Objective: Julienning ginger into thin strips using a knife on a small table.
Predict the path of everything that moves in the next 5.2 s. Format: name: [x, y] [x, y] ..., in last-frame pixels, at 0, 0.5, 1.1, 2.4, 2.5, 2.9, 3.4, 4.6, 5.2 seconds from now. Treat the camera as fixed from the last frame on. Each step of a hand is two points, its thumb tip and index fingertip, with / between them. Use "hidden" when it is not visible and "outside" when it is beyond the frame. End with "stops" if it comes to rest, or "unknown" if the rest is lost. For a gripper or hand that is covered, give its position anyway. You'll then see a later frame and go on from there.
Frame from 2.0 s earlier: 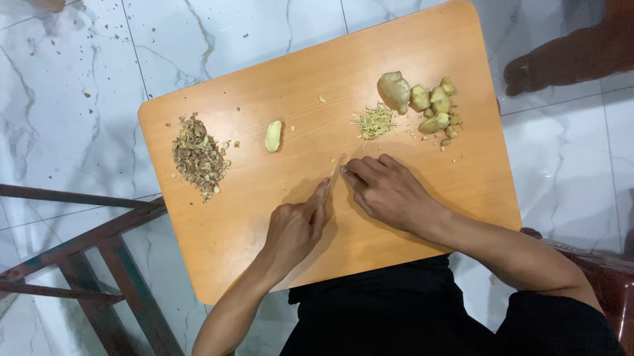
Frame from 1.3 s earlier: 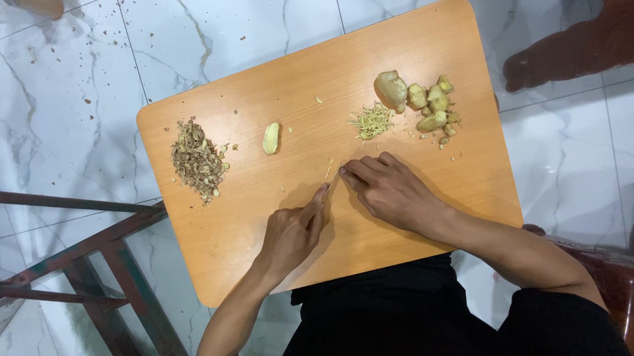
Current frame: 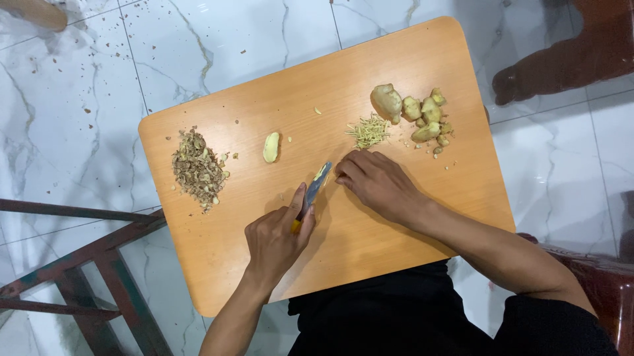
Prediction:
yellow-handled knife: [306, 204] [306, 208] [318, 212] [282, 206] [279, 207] [274, 209] [277, 205] [279, 245] [247, 243]
small bunch of thin ginger strips: [320, 173] [322, 175] [341, 189] [324, 183] [324, 181] [333, 166] hidden hidden hidden
left hand: [308, 208]/[306, 186] [308, 211]/[306, 189] [321, 216]/[322, 196] [269, 200]/[299, 184] [259, 198]/[300, 184] [260, 200]/[303, 188] [296, 205]/[306, 203] [302, 287]/[307, 276] [270, 293]/[293, 275]
right hand: [339, 178]/[342, 173] [374, 138]/[377, 132] [339, 193]/[335, 189] [323, 182]/[324, 171] [322, 180]/[327, 172] [337, 169]/[341, 166] [376, 125]/[366, 123] [219, 199]/[219, 202] [271, 160]/[266, 156]

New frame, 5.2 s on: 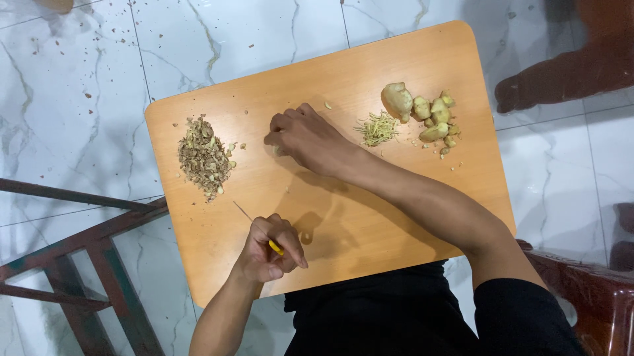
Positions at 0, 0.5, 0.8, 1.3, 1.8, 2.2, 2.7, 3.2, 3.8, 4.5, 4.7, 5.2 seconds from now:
yellow-handled knife: [261, 229] [263, 222] [265, 227] [262, 230] [261, 228] [258, 232] [265, 229] [269, 228] [303, 199] [313, 196] [317, 200] [323, 203]
peeled pale ginger piece: [277, 144] [262, 144] [311, 203] [287, 118] [217, 142] [280, 66] [324, 79] [343, 122] [369, 179] [369, 178] [376, 176] hidden
small ginger sliver: [328, 105] [328, 105] [328, 105] [328, 105] [328, 105] [328, 105] [328, 105] [328, 105] [328, 105] [342, 175] [343, 178] [347, 181]
left hand: [283, 280]/[304, 264] [288, 266]/[304, 255] [283, 271]/[305, 261] [282, 274]/[304, 262] [281, 269]/[303, 258] [276, 272]/[302, 265] [282, 266]/[306, 260] [290, 268]/[308, 257] [303, 210]/[311, 175] [309, 210]/[318, 181] [309, 219]/[321, 188] [313, 221]/[331, 190]
right hand: [282, 150]/[278, 147] [263, 148]/[259, 142] [310, 205]/[313, 211] [296, 121]/[289, 112] [218, 142]/[221, 149] [304, 73]/[284, 68] [329, 103]/[338, 92] [324, 130]/[320, 120] [349, 182]/[366, 185] [350, 174]/[353, 179] [357, 175]/[360, 179] [366, 188]/[359, 186]

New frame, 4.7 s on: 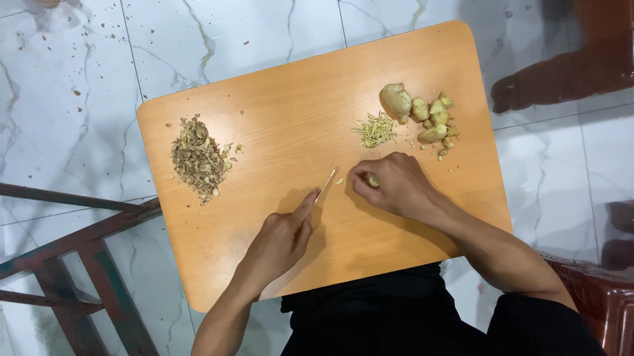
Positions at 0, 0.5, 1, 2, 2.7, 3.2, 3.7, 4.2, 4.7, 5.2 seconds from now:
yellow-handled knife: [313, 204] [319, 207] [319, 207] [318, 207] [323, 210] [318, 208] [316, 206] [302, 191] [290, 183] [301, 188]
peeled pale ginger piece: [372, 180] hidden hidden [384, 186] [388, 181] [396, 174] [420, 137] [415, 123] [349, 165] [348, 181]
small ginger sliver: [339, 181] [343, 185] [342, 185] [344, 175] [350, 179] [356, 172] [383, 132] hidden hidden hidden
left hand: [305, 223]/[317, 191] [309, 225]/[327, 194] [308, 224]/[325, 195] [309, 221]/[327, 192] [311, 224]/[332, 197] [309, 221]/[324, 193] [306, 220]/[317, 193] [306, 216]/[316, 202] [295, 194]/[292, 166] [302, 200]/[302, 177]
right hand: [353, 178]/[356, 182] [362, 192]/[355, 190] [359, 193]/[349, 188] [359, 177]/[353, 176] [353, 188]/[346, 182] [363, 182]/[349, 171] [389, 128]/[386, 123] [395, 129]/[397, 105] [353, 177]/[347, 155] [368, 168]/[352, 170]

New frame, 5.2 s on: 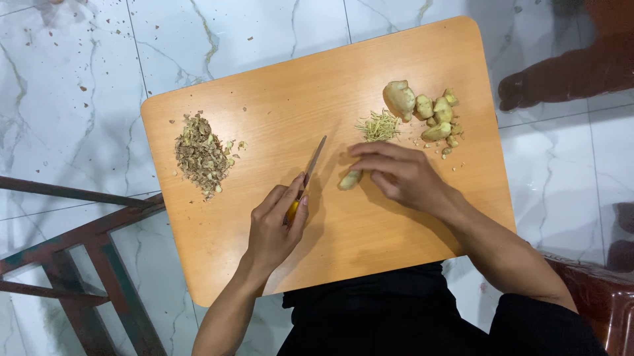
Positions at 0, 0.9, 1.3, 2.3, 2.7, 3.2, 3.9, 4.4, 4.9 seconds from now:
yellow-handled knife: [303, 186] [310, 187] [307, 182] [319, 200] [298, 195] [291, 196] [326, 191] [326, 194] [323, 200]
peeled pale ginger piece: [350, 180] [345, 173] [339, 176] [343, 181] [334, 179] [351, 171] [344, 168] stops
left hand: [304, 198]/[304, 175] [310, 199]/[310, 177] [305, 198]/[307, 179] [313, 229]/[310, 199] [297, 217]/[297, 193] [290, 214]/[288, 200] [317, 218]/[324, 199] [322, 221]/[322, 194] [318, 225]/[323, 201]
right hand: [370, 166]/[354, 169] [350, 181]/[343, 166] [346, 184]/[338, 166] [340, 189]/[348, 178] [332, 184]/[336, 165] [348, 185]/[347, 164] [347, 174]/[341, 174] stops

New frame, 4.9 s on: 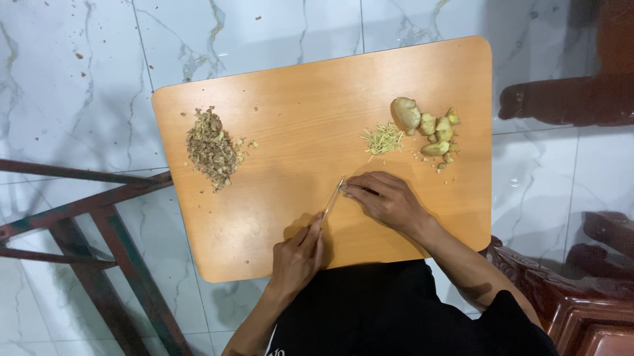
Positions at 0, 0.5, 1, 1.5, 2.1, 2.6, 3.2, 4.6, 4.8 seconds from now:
yellow-handled knife: [326, 212] [322, 215] [330, 213] [336, 200] [331, 207] [325, 216] [329, 218] [329, 220] [333, 213]
left hand: [320, 233]/[326, 213] [315, 234]/[319, 217] [322, 234]/[327, 218] [326, 218]/[334, 197] [323, 230]/[329, 211] [318, 235]/[321, 218] [322, 235]/[328, 220] [321, 240]/[328, 223] [328, 231]/[334, 215]

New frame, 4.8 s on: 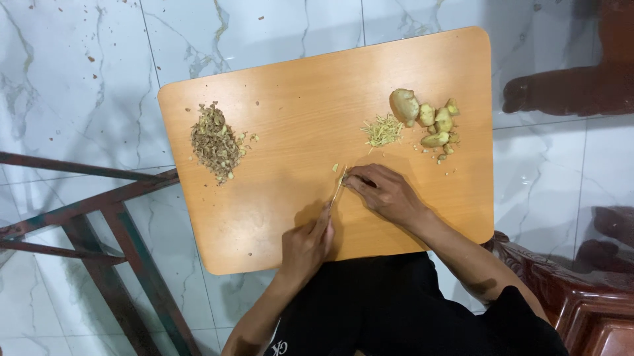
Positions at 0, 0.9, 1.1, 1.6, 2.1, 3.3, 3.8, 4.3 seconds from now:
yellow-handled knife: [332, 202] [325, 207] [330, 208] [339, 190] [338, 190] [334, 206] [341, 193] [332, 209]
left hand: [327, 220]/[332, 204] [320, 228]/[323, 211] [325, 228]/[330, 210] [336, 209]/[337, 192] [335, 210]/[336, 193] [329, 227]/[333, 210] [336, 214]/[340, 198] [327, 229]/[332, 210]

